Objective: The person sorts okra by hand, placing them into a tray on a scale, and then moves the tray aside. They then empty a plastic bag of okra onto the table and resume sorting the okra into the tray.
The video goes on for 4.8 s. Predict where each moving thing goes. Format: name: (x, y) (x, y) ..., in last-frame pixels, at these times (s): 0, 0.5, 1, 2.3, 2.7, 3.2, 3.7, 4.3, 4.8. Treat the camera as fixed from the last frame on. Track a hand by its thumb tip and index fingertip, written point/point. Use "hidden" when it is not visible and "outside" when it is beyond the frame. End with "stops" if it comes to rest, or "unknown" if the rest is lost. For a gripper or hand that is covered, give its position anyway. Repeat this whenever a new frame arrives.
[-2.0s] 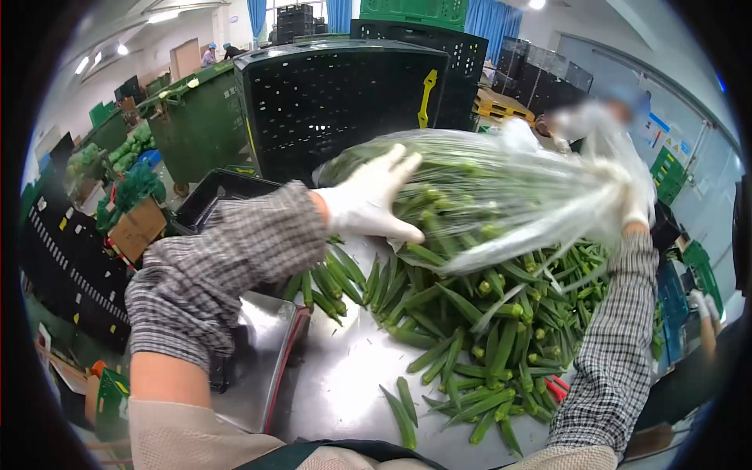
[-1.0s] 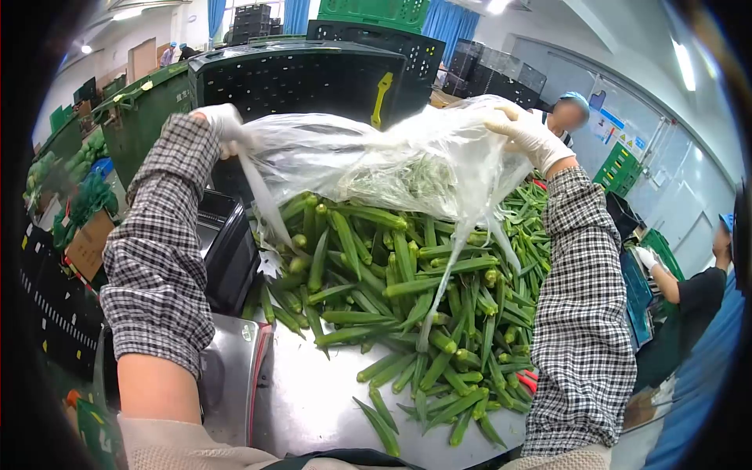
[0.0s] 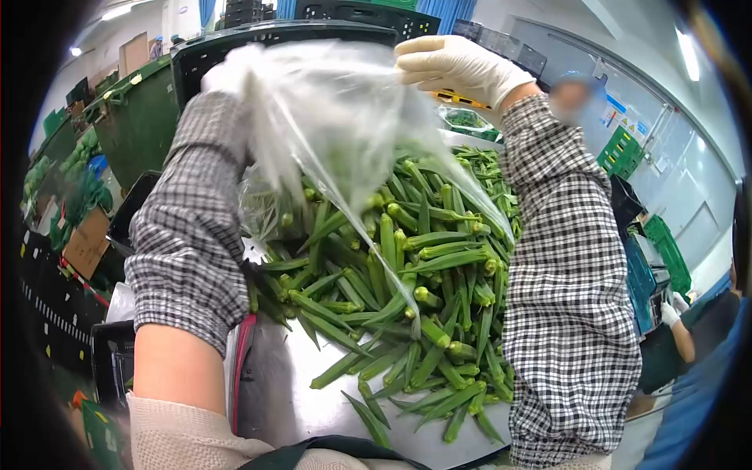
clear plastic bag: (335, 117) (319, 178) (329, 149) (291, 173) stops
bunch of okra pods: hidden hidden hidden (492, 416) outside (376, 466) (381, 459) (371, 457) (356, 463)
left hand: (260, 60)/(255, 71) (345, 133)/(345, 118) (392, 229)/(386, 224) outside outside/(420, 469) (377, 455)/(392, 451) (389, 466)/(405, 452) (370, 462)/(388, 441) (342, 464)/(382, 436)
right hand: (408, 59)/(407, 49) (507, 229)/(510, 209) (551, 155)/(547, 156) (496, 432)/(504, 424) outside (529, 395)/(538, 382) (438, 410)/(445, 391) (401, 430)/(407, 415) (506, 419)/(507, 407)

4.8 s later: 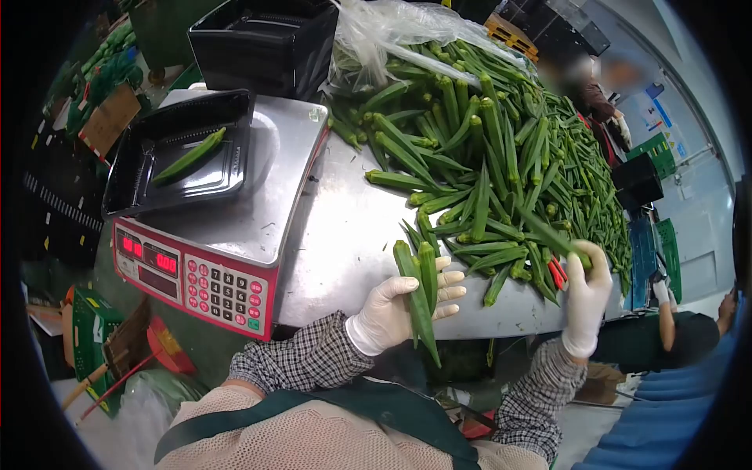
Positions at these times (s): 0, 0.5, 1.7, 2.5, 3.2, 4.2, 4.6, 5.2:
bunch of okra pods: (417, 291) (419, 294) (425, 296) (205, 118) (192, 147) stops
bunch of okra pods: hidden hidden hidden hidden (455, 331) (417, 289) (418, 293) (426, 294)
okra pod: hidden hidden hidden hidden (501, 258) (497, 255) (516, 350) (556, 277)
left hand: (413, 281)/(450, 261) (424, 286)/(447, 270) (430, 288)/(452, 273) (184, 167)/(194, 93) (425, 333)/(447, 298) (430, 274)/(443, 279) (432, 274)/(444, 282) (437, 280)/(453, 286)
right hand: (567, 260)/(568, 248) (488, 213)/(496, 204) (555, 247)/(556, 226) (467, 305)/(460, 294) (450, 324)/(452, 304) (521, 263)/(520, 252) (541, 316)/(540, 307) (587, 266)/(577, 249)

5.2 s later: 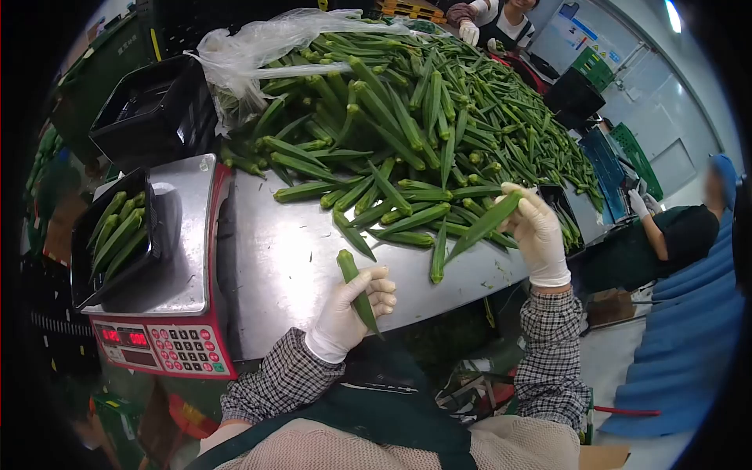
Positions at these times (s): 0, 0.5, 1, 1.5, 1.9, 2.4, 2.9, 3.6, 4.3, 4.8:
bunch of okra pods: (357, 290) (373, 302) (374, 296) (372, 298) (385, 300) (384, 296) (382, 296) (383, 298) (382, 297) (376, 293)
okra pod: (484, 226) (413, 270) (475, 319) hidden hidden hidden hidden hidden hidden hidden
okra pod: hidden hidden (454, 228) (454, 228) (454, 228) (454, 228) (472, 229) (514, 252) (510, 299) hidden
okra pod: (438, 251) (438, 251) (438, 251) (454, 301) (397, 298) (393, 294) (391, 295) (391, 296) (391, 295) (383, 289)
okra pod: hidden hidden hidden (475, 221) (471, 218) (495, 242) (496, 242) (497, 242) (501, 243) (503, 243)
left hand: (362, 273)/(382, 272) (389, 290)/(407, 285) (391, 291)/(403, 284) (385, 283)/(402, 281) (394, 294)/(407, 284) (389, 288)/(400, 276) (389, 287)/(399, 276) (390, 286)/(400, 279) (389, 286)/(399, 276) (380, 277)/(392, 266)
right hand: (521, 200)/(504, 187) (451, 236)/(422, 218) (473, 284)/(470, 265) (481, 301)/(467, 288) (473, 236)/(472, 225) (516, 263)/(513, 254) (500, 237)/(499, 230) (548, 241)/(535, 253) (527, 286)/(527, 275) (511, 264)/(504, 258)

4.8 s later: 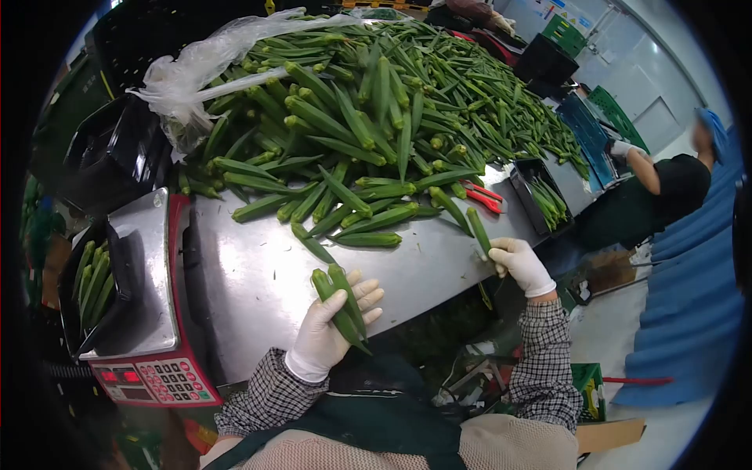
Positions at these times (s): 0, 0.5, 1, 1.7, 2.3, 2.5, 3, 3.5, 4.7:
bunch of okra pods: (341, 305) (345, 304) (330, 310) (334, 311) (335, 310) (332, 310) (331, 308) (213, 382) (40, 281)
okra pod: (450, 209) (450, 209) (393, 231) (399, 334) hidden hidden hidden hidden hidden
okra pod: (478, 231) (374, 278) (332, 291) (333, 294) (334, 291) (331, 292) (331, 295) hidden hidden
long okra pod: hidden hidden hidden (432, 178) (421, 184) (412, 204) (403, 222) (208, 380) hidden
left hand: (339, 290)/(357, 274) (342, 298)/(356, 275) (338, 304)/(347, 272) (340, 304)/(352, 279) (338, 301)/(352, 277) (334, 299)/(349, 274) (335, 303)/(347, 277) (243, 405)/(216, 351) (45, 299)/(37, 274)
right hand: (490, 252)/(483, 246) (408, 299)/(399, 285) (420, 259)/(419, 245) (440, 244)/(441, 223) (454, 219)/(431, 204) (447, 245)/(422, 224) (428, 273)/(421, 244) (349, 348)/(330, 316) (307, 314)/(294, 298)

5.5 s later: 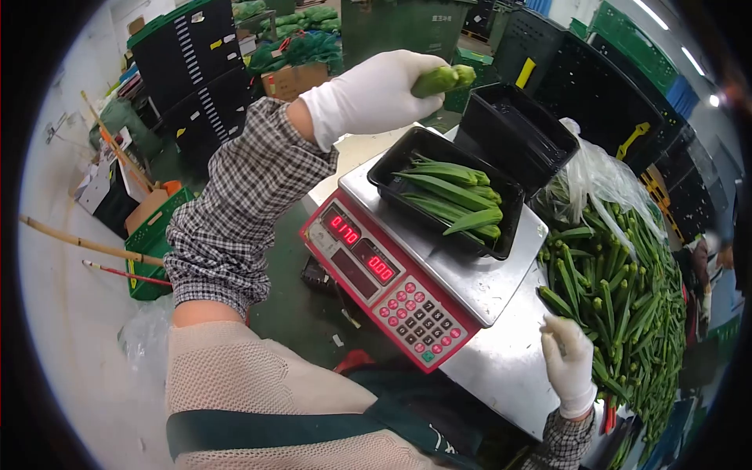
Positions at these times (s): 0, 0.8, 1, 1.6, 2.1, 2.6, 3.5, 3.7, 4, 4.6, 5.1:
black plastic tray: (447, 194) (449, 193) (472, 221) (637, 451) (632, 449) (640, 448) stops
black plastic tray: (519, 129) (519, 129) (519, 129) (519, 127) (525, 123) (489, 159) (468, 222) stops
bunch of okra pods: (452, 195) (452, 197) (478, 228) (636, 454) (632, 451) (639, 450) stops
bunch of okra pods: (443, 80) (437, 92) (466, 111) (504, 126) (508, 95) (439, 175) (475, 244) stops
left hand: (441, 103)/(446, 87) (452, 108)/(466, 89) (496, 129)/(513, 117) (518, 140)/(529, 134) (527, 118)/(536, 113) (497, 203)/(509, 196) (520, 271)/(553, 246) (545, 399)/(561, 392) (526, 418)/(528, 419) (524, 409)/(527, 409) (525, 407)/(527, 406)
right hand: (545, 338)/(548, 319) (503, 224)/(509, 231) (534, 259)/(521, 266) outside outside (611, 446)/(610, 446) (591, 442)/(601, 438) (592, 442)/(599, 439) (592, 443)/(596, 441) (594, 444)/(596, 442) (608, 437)/(620, 432)

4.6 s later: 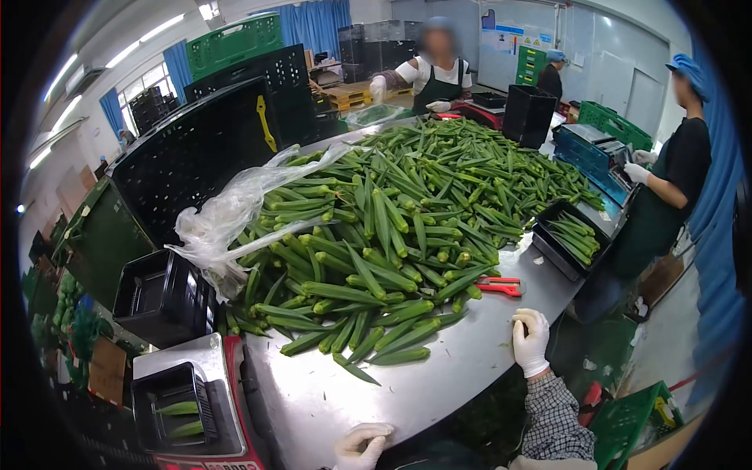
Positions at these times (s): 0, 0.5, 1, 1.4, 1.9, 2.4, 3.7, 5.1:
right hand: (518, 324)/(517, 320) (511, 318)/(517, 297) (525, 451)/(461, 429) (563, 294)/(542, 296) (497, 339)/(491, 342) stops

